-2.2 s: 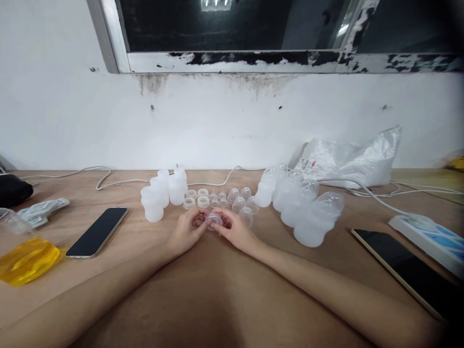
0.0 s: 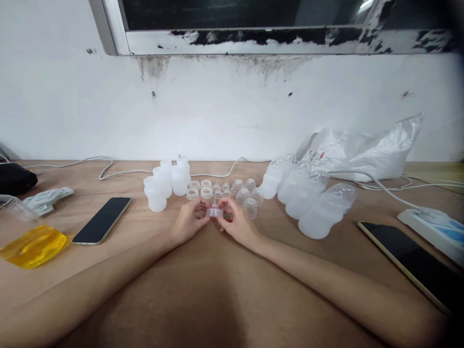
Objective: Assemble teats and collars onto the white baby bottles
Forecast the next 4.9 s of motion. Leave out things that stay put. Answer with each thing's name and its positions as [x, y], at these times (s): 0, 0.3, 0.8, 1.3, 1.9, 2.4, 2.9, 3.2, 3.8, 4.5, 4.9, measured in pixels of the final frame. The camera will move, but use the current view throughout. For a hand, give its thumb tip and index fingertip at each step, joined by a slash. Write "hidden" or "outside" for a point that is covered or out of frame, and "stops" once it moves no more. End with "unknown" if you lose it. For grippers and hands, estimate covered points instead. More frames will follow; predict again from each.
clear screw collar: [215, 212] [214, 213] [214, 212] [215, 214] [216, 204] [224, 210] [224, 210] [229, 201] [226, 208] stops
clear silicone teat: [215, 208] [214, 207] [214, 209] [215, 213] [220, 203] [230, 209] [230, 210] [237, 200] [233, 207] stops
white baby bottle: [155, 194] [155, 194] [155, 194] [155, 194] [155, 194] [155, 195] [156, 195] [183, 200] [200, 210] [204, 212] [203, 213]
left hand: [208, 217]/[209, 211] [208, 218]/[206, 215] [210, 216]/[209, 215] [212, 211]/[210, 215] [209, 210]/[208, 193] [164, 200]/[144, 185] [165, 202]/[155, 193] [186, 212]/[183, 196] [197, 220]/[199, 203] [204, 221]/[207, 204] [202, 219]/[206, 205]
right hand: [218, 216]/[217, 209] [219, 217]/[220, 213] [217, 214]/[220, 212] [216, 210]/[220, 215] [217, 210]/[215, 206] [225, 219]/[225, 204] [224, 220]/[224, 205] [229, 211]/[228, 195] [224, 219]/[223, 198] stops

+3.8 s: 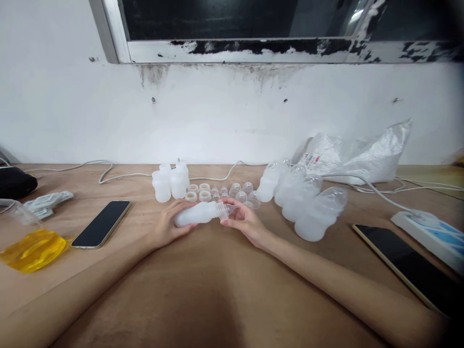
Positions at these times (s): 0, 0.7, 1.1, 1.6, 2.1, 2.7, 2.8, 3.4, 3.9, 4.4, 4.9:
left hand: [195, 223]/[197, 206] [202, 224]/[205, 208] [200, 222]/[203, 209] [200, 211]/[209, 218] [202, 230]/[204, 208] [203, 225]/[200, 202] [200, 222]/[199, 197] [190, 208]/[195, 198] [198, 228]/[199, 206] [197, 218]/[202, 205] [198, 230]/[201, 206]

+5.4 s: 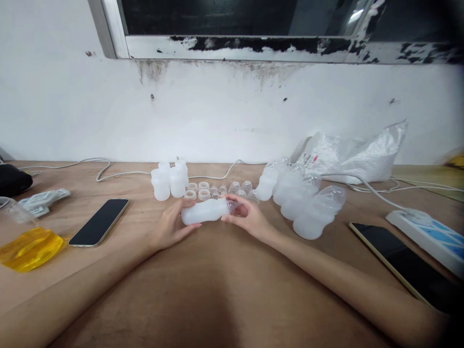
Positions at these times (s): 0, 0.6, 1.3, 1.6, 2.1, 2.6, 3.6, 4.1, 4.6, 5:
clear screw collar: [224, 207] [216, 196] [216, 194] [209, 187] [214, 195] [222, 199] [227, 195] [287, 172] [281, 176] [282, 177]
clear silicone teat: [232, 206] [224, 192] [224, 191] [216, 182] [222, 193] [229, 197] [236, 193] hidden hidden hidden
white baby bottle: [202, 212] [197, 204] [197, 204] [190, 199] [193, 202] [197, 205] [204, 205] [276, 190] [274, 194] [274, 196]
clear dome cap: hidden [245, 210] [246, 209] [249, 179] [235, 189] [231, 197] [236, 193] [291, 165] [285, 170] [285, 170]
left hand: [197, 225]/[195, 206] [192, 216]/[189, 204] [193, 215]/[188, 204] [187, 205]/[186, 197] [188, 207]/[188, 199] [187, 208]/[189, 200] [193, 215]/[195, 197] [195, 217]/[198, 198] stops
right hand: [222, 218]/[221, 196] [244, 207]/[248, 199] [245, 209]/[246, 202] [252, 181]/[251, 171] [242, 192]/[236, 179] [232, 204]/[228, 191] [235, 203]/[229, 185] [289, 170]/[291, 160] [278, 177]/[282, 168] [281, 178]/[285, 172]

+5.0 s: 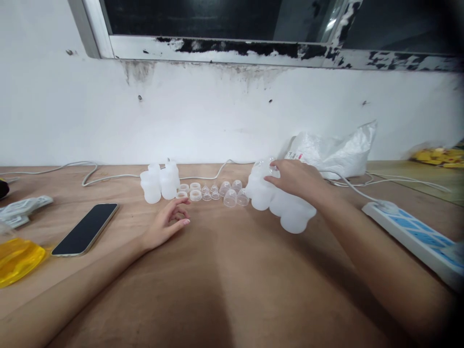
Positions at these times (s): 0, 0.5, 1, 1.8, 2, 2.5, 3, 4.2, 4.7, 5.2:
clear screw collar: [195, 195] [195, 195] [195, 195] [195, 195] [195, 195] [195, 195] [196, 196] [200, 211] [202, 215] [205, 216]
clear silicone teat: [215, 195] [215, 195] [215, 195] [215, 195] [215, 195] [215, 195] [215, 194] [210, 212] [210, 214] [207, 216]
left hand: [187, 219]/[190, 200] [193, 244]/[202, 214] unknown
right hand: [268, 177]/[271, 170] [240, 186]/[233, 161] [210, 249]/[202, 222] unknown

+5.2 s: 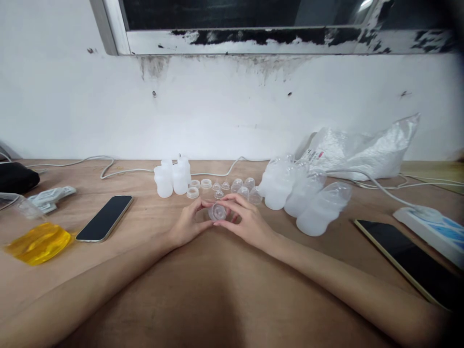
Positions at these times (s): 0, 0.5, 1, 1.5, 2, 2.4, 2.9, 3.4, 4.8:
clear silicone teat: [219, 213] [221, 210] [216, 219] [217, 215] [216, 217] [217, 211] [215, 210] [215, 213] [217, 202]
left hand: [217, 221]/[213, 209] [217, 218]/[216, 204] [216, 212]/[215, 214] [218, 214]/[211, 210] [215, 214]/[209, 212] [216, 208]/[213, 209] [215, 206]/[212, 210] [214, 208]/[211, 211] [199, 210]/[206, 193]
right hand: [219, 220]/[214, 205] [221, 205]/[219, 204] [216, 210]/[218, 213] [220, 214]/[222, 208] [219, 214]/[222, 212] [219, 208]/[222, 206] [217, 205]/[220, 207] [216, 206]/[221, 207] [218, 210]/[218, 200]

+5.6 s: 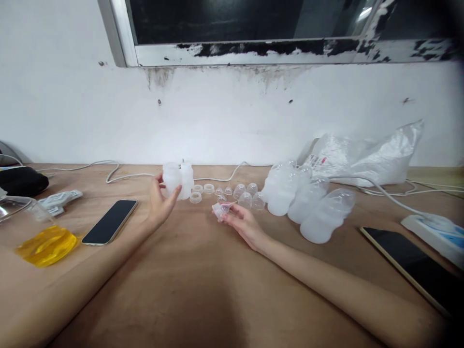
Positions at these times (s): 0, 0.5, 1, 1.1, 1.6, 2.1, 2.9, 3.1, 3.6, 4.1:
clear screw collar: [218, 212] [233, 209] [232, 203] [230, 209] [228, 213] stops
clear silicone teat: [225, 209] [240, 209] [241, 204] [239, 208] [236, 212] stops
white baby bottle: [171, 181] [204, 212] [206, 209] [208, 213] [208, 216] [205, 219] [206, 214] stops
left hand: [180, 188]/[169, 174] [205, 219]/[207, 203] [207, 220]/[211, 199] [209, 223]/[213, 202] [211, 227]/[215, 205] [206, 220]/[213, 215] [210, 223]/[211, 202] [209, 221]/[211, 205] [209, 221]/[211, 205] [207, 224]/[212, 200]
right hand: [222, 215]/[220, 206] [237, 212]/[236, 205] [234, 213]/[234, 197] [232, 219]/[230, 201] [230, 223]/[229, 206] [231, 227]/[227, 208] [231, 222]/[230, 205] [231, 223]/[229, 205] [230, 224]/[227, 206] [232, 220]/[230, 207]

